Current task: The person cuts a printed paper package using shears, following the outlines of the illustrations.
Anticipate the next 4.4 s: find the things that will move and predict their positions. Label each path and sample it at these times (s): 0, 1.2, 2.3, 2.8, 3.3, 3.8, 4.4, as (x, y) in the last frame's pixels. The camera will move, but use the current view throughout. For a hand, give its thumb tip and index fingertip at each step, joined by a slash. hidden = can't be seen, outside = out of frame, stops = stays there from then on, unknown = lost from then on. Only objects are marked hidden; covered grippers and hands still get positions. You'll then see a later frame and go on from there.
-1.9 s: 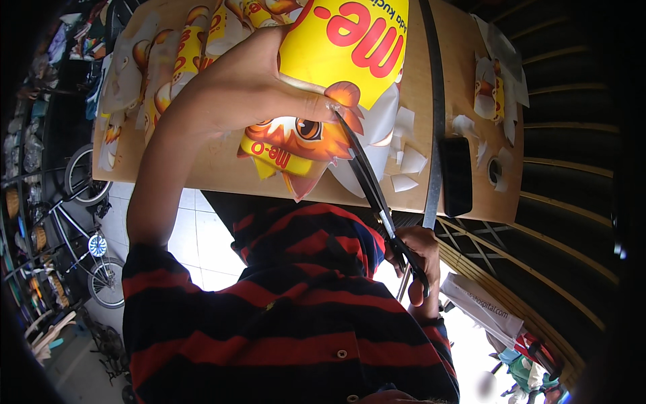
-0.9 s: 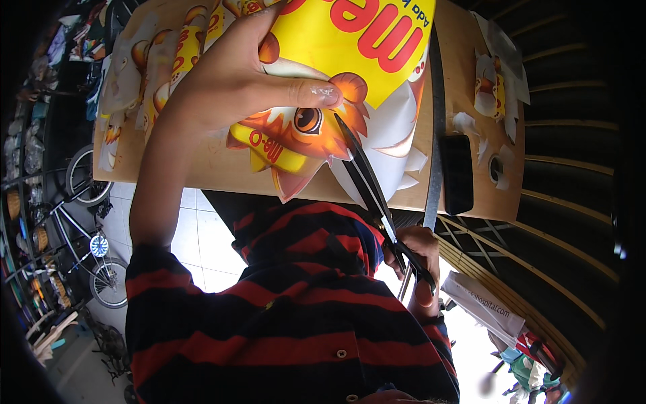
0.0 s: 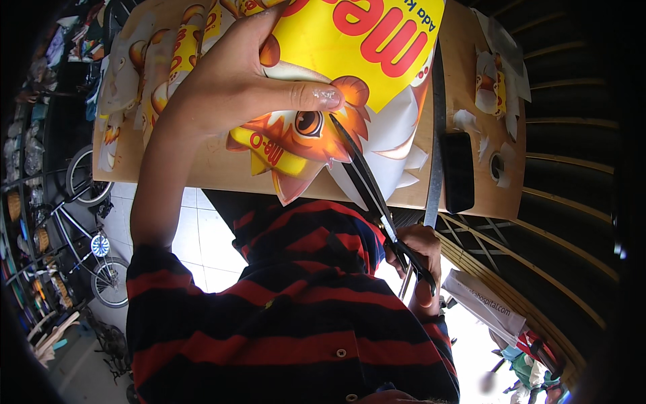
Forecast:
black shears: (386, 219) (389, 215) (389, 214) (391, 209) (395, 208) (390, 201) (394, 191)
yellow Me-O cat printed sheet: (328, 81) (332, 75) (329, 78) (328, 74) (325, 97) (322, 79) (311, 69)
left hand: (326, 103)/(318, 34) (332, 94)/(325, 41) (343, 101)/(321, 48) (342, 94)/(325, 51) (323, 116)/(341, 92) (321, 99)/(344, 80) (335, 95)/(318, 68)
right hand: (425, 310)/(389, 257) (422, 305)/(390, 252) (422, 303)/(392, 250) (422, 302)/(391, 250) (414, 301)/(391, 251) (420, 294)/(388, 244) (421, 282)/(393, 238)

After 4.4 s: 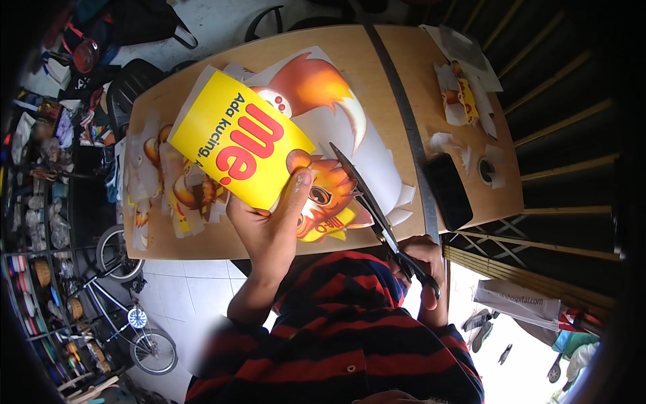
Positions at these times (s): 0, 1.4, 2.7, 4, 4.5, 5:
black shears: (385, 230) (381, 232) (390, 232) (383, 229) (377, 232) (370, 231)
yellow Me-O cat printed sheet: (283, 162) (296, 170) (298, 176) (285, 169) stops
left hand: (304, 176)/(288, 158) (302, 190)/(324, 155) (318, 196)/(321, 160) (295, 184)/(282, 153) (295, 181)/(280, 151) (296, 178)/(282, 154)
right hand: (424, 300)/(396, 269) (420, 322)/(383, 275) (429, 304)/(393, 275) (430, 298)/(377, 267) (426, 302)/(370, 261) (418, 302)/(365, 249)

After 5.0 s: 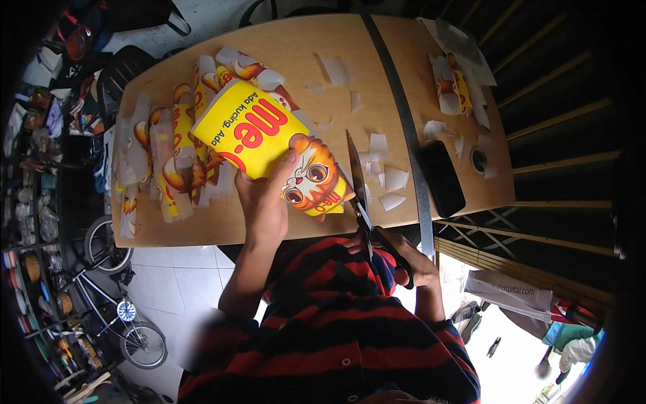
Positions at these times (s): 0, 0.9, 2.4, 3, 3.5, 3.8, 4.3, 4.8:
black shears: (363, 214) (351, 250) (364, 247) (358, 241) (356, 235) (366, 227) (369, 219) (367, 218)
yellow Me-O cat printed sheet: (276, 149) (283, 149) (318, 140) (305, 141) (328, 143) (337, 129) (348, 128) (348, 128)
left hand: (290, 157)/(275, 133) (299, 148)/(286, 132) (323, 137)/(322, 118) (286, 125)/(300, 132) (309, 162)/(299, 146) (317, 138)/(313, 132) (326, 133)/(324, 129) (320, 135)/(324, 137)
right hand: (414, 286)/(358, 234) (390, 325)/(342, 268) (385, 289)/(384, 283) (379, 268)/(378, 274) (374, 268)/(375, 268) (387, 267)/(380, 268) (388, 257)/(373, 247) (391, 266)/(372, 255)

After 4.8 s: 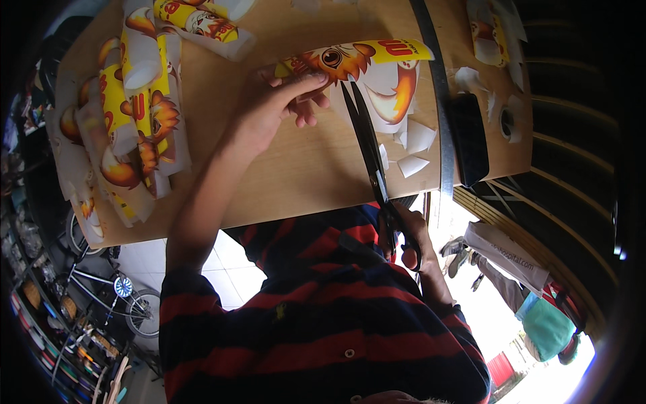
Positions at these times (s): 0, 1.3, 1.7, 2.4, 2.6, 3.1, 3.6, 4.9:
black shears: (382, 189) (387, 227) (389, 220) (393, 217) (394, 215) (397, 214) (415, 221) (418, 240)
yellow Me-O cat printed sheet: (361, 67) (380, 91) (397, 108) (402, 96) (385, 90) (361, 80) (414, 149) (368, 195)
left hand: (319, 76)/(322, 76) (321, 134)/(328, 118) (336, 156)/(343, 137) (346, 175)/(360, 154) (320, 184)/(364, 191) unknown
right hand: (417, 266)/(384, 229) (425, 322)/(394, 267) (421, 319)/(397, 263) (420, 316)/(397, 259) (412, 321)/(392, 258) (418, 320)/(396, 256) (433, 319)/(403, 258) (446, 309)/(415, 267)

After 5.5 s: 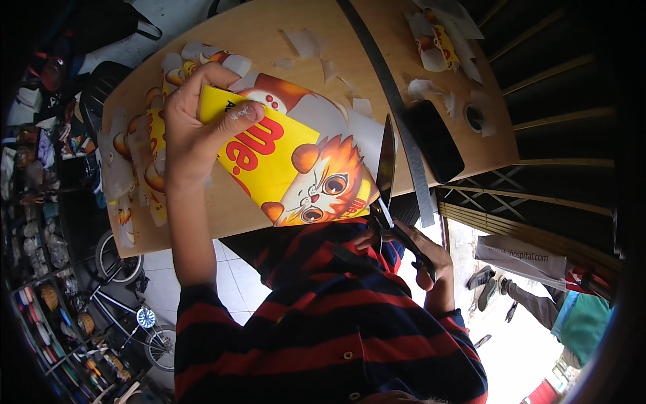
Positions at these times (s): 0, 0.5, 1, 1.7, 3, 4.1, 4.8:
black shears: (384, 212) (356, 223) (351, 237) (368, 226) (367, 124) (360, 165) (368, 219)
yellow Me-O cat printed sheet: (293, 154) (275, 166) (254, 144) (274, 184) (291, 152) (291, 134) (290, 153)
left hand: (257, 111)/(235, 95) (268, 118)/(257, 113) (243, 102)/(238, 102) (248, 159)/(234, 144) (276, 141)/(292, 125) (312, 142)/(312, 115) (321, 176)/(326, 115)
right hand: (433, 295)/(370, 233) (428, 274)/(360, 244) (415, 272)/(354, 267) (411, 292)/(388, 268) (351, 178)/(366, 171) (352, 226)/(363, 213) (399, 263)/(377, 262)

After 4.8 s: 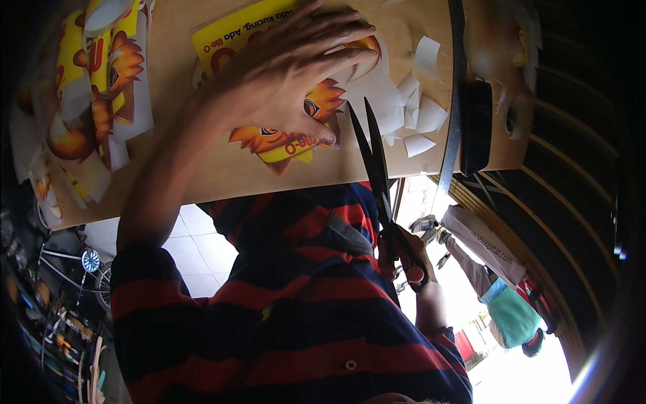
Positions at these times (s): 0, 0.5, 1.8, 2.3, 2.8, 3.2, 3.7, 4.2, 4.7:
black shears: (384, 199) (391, 184) (372, 171) (363, 175) (364, 176) (367, 175) (354, 170) (359, 171) (361, 175)
yellow Me-O cat printed sheet: (293, 81) (288, 80) (288, 86) (295, 88) (290, 86) (289, 84) (290, 87) (296, 92) (298, 98)
left hand: (335, 127)/(371, 42) (335, 107)/(367, 46) (330, 109)/(367, 45) (340, 112)/(367, 35) (339, 98)/(364, 24) (348, 123)/(370, 27) (356, 94)/(365, 25) (360, 102)/(361, 34) (362, 101)/(361, 31)
right hand: (426, 281)/(379, 246) (432, 259)/(399, 233) (347, 242)/(378, 218) (355, 251)/(364, 221) (390, 249)/(361, 234) (396, 248)/(367, 231) (378, 250)/(342, 229) (371, 249)/(344, 232) (371, 251)/(338, 230)

